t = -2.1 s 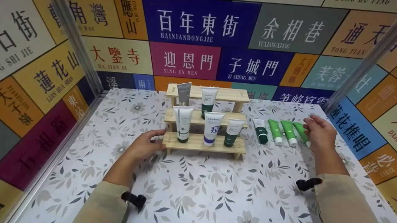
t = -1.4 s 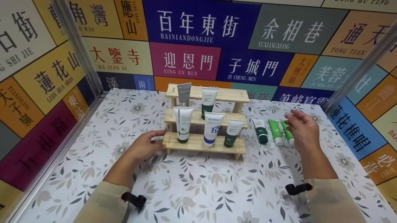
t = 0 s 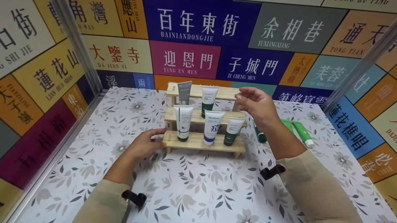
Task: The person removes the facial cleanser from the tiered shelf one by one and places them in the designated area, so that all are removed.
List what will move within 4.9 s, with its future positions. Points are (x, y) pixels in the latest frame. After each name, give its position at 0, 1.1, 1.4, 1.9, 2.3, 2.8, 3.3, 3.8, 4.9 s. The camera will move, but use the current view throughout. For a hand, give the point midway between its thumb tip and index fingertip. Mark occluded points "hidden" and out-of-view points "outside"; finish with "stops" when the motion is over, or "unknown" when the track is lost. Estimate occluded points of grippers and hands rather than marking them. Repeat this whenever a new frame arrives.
white and dark green cleanser tube: (208, 102) (208, 102) (208, 101) (219, 99) (242, 98) (261, 110) (271, 128) (268, 143) (261, 156)
right hand: (242, 91) (223, 86) (219, 86) (231, 87) (257, 85) (277, 95) (285, 113) (281, 126) (269, 137)

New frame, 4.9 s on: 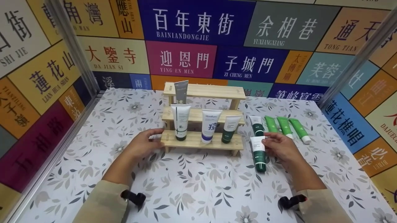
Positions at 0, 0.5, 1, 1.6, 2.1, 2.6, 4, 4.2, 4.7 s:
right hand: (266, 134) (265, 137) (266, 137) (267, 138) (268, 136) (265, 131) (243, 101) (233, 93) (209, 81)

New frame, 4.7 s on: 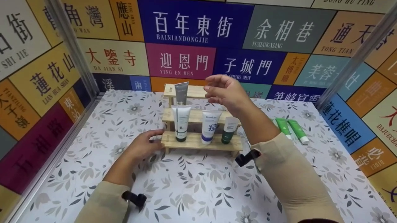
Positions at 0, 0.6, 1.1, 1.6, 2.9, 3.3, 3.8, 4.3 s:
gray cleanser tube: (181, 98) (181, 98) (181, 99) (190, 95) (255, 104) (265, 117) (278, 127) (282, 133)
right hand: (209, 83) (193, 79) (189, 84) (198, 81) (268, 89) (279, 101) (291, 112) (293, 117)

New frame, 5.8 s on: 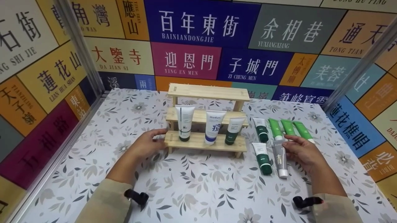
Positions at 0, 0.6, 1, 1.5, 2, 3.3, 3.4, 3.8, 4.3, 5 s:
right hand: (285, 137) (284, 139) (285, 139) (285, 142) (285, 143) (254, 130) (253, 129) (250, 122) (246, 118) (250, 119)

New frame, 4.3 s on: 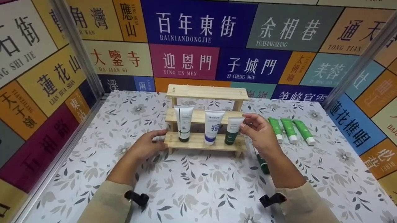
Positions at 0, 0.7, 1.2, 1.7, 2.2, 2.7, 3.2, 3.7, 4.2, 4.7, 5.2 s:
white and dark green cleanser tube: (233, 131) (236, 132) (245, 130) (271, 133) (293, 136) (301, 144) (300, 153) (298, 158) stops
right hand: (245, 118) (249, 118) (260, 117) (287, 120) (309, 121) (314, 126) (308, 133) (301, 138) (301, 139) stops

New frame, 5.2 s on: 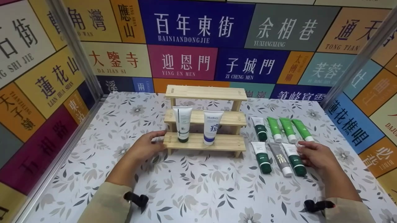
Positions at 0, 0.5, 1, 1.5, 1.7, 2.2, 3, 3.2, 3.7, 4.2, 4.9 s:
white and blue cleanser tube: (211, 128) (211, 128) (211, 128) (211, 128) (211, 128) (211, 128) (211, 128) (211, 128) (211, 128) (211, 128) (222, 129)
right hand: (300, 142) (296, 134) (276, 130) (254, 128) (249, 127) (239, 118) (226, 112) (224, 113) (223, 114) (223, 114) (236, 113)

